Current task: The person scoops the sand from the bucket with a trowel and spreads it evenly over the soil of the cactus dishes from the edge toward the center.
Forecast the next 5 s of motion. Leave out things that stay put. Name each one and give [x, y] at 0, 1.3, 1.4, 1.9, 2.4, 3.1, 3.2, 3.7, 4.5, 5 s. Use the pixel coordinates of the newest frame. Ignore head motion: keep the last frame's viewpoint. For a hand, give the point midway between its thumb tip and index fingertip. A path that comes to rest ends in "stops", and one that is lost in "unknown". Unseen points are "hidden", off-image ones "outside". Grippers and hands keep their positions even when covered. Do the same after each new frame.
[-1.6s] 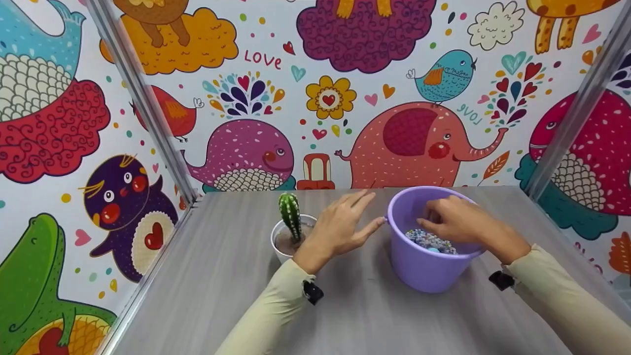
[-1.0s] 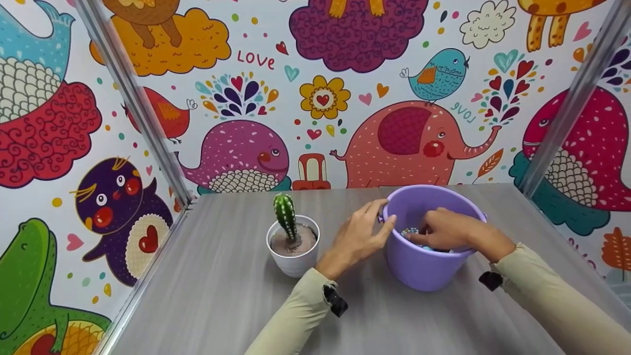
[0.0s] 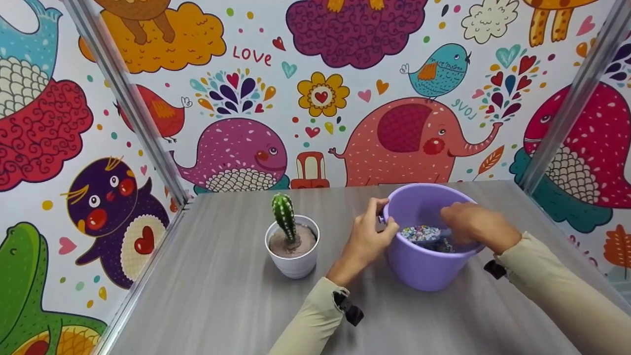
light blue plastic trowel: hidden [421, 234] [422, 233] [428, 225] [433, 216] [426, 212] [423, 212] [412, 207] [375, 210] [357, 215]
left hand: [392, 215] [391, 215] [391, 216] [391, 216] [391, 216] [391, 214] [391, 214] [376, 206] [306, 205] [285, 216]

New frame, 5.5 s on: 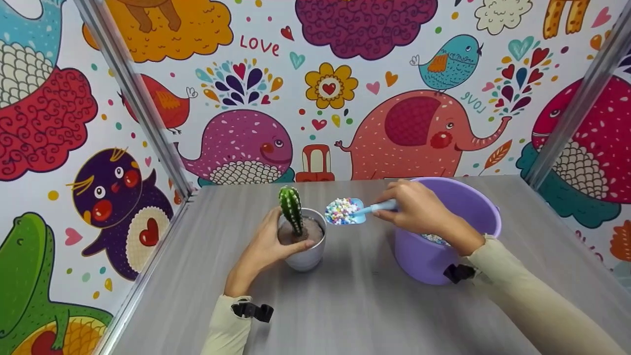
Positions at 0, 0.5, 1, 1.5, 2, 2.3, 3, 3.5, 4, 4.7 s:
light blue plastic trowel: [355, 211] [348, 215] [341, 216] [338, 212] [338, 211] [338, 211] [337, 212] [338, 211] [338, 208] [335, 204]
right hand: [373, 217] [363, 218] [356, 217] [354, 213] [354, 212] [354, 211] [352, 212] [354, 211] [354, 207] [352, 204]

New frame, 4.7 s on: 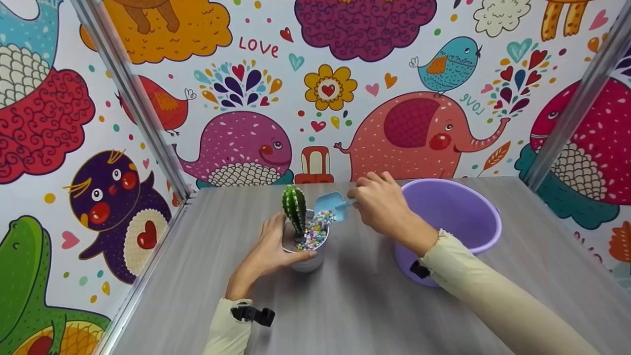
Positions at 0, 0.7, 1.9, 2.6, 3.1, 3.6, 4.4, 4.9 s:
light blue plastic trowel: [335, 206] [332, 204] [327, 196] [351, 191] [387, 189] [429, 194] [438, 212] [439, 224]
left hand: [303, 233] [298, 232] [300, 232] [287, 211] [295, 204] [344, 223] [400, 230] [410, 233]
right hand: [352, 206] [348, 204] [346, 195] [370, 198] [410, 199] [452, 204] [455, 211] [449, 219]

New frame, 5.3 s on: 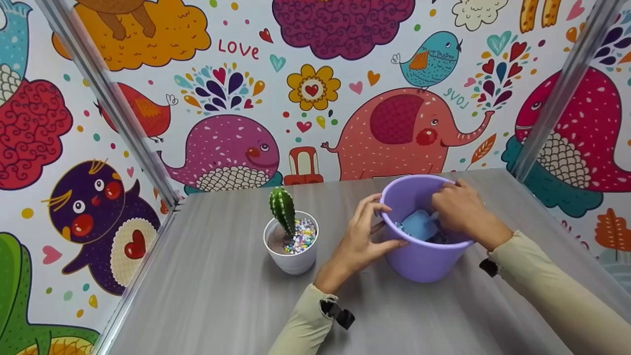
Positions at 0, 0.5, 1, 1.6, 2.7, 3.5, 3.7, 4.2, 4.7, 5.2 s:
light blue plastic trowel: [423, 224] [422, 228] [419, 229] [424, 213] [430, 209] [407, 203] [397, 203] [375, 207] [363, 208] [353, 210]
left hand: [398, 232] [397, 231] [397, 231] [396, 231] [396, 230] [366, 227] [355, 228] [329, 240] [299, 244] [287, 236]
right hand: [439, 217] [437, 228] [432, 232] [440, 218] [448, 216] [424, 210] [416, 209] [396, 213] [381, 214] [372, 215]

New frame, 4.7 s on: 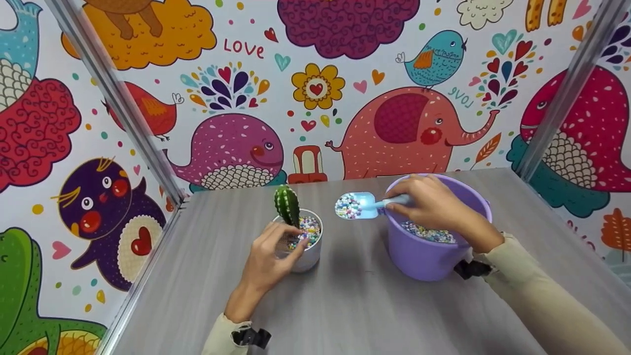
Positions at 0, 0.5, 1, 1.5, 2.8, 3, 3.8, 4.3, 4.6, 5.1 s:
light blue plastic trowel: [367, 206] [357, 208] [345, 210] [339, 210] stops
left hand: [303, 242] [291, 234] [296, 232] [299, 232] [296, 235] stops
right hand: [385, 212] [375, 213] [363, 214] [356, 214] [353, 213] [352, 213] [351, 211] stops

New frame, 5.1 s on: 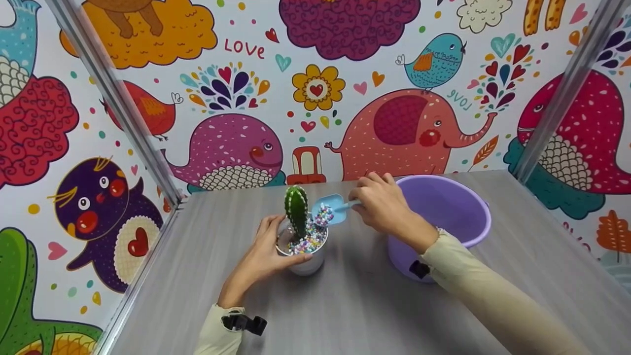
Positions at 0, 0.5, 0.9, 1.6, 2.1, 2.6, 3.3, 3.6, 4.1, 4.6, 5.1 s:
right hand: [352, 208] [351, 207] [350, 208] [348, 207] [347, 206] [345, 206] [345, 201] [345, 200] [346, 199] [345, 197] [352, 201]

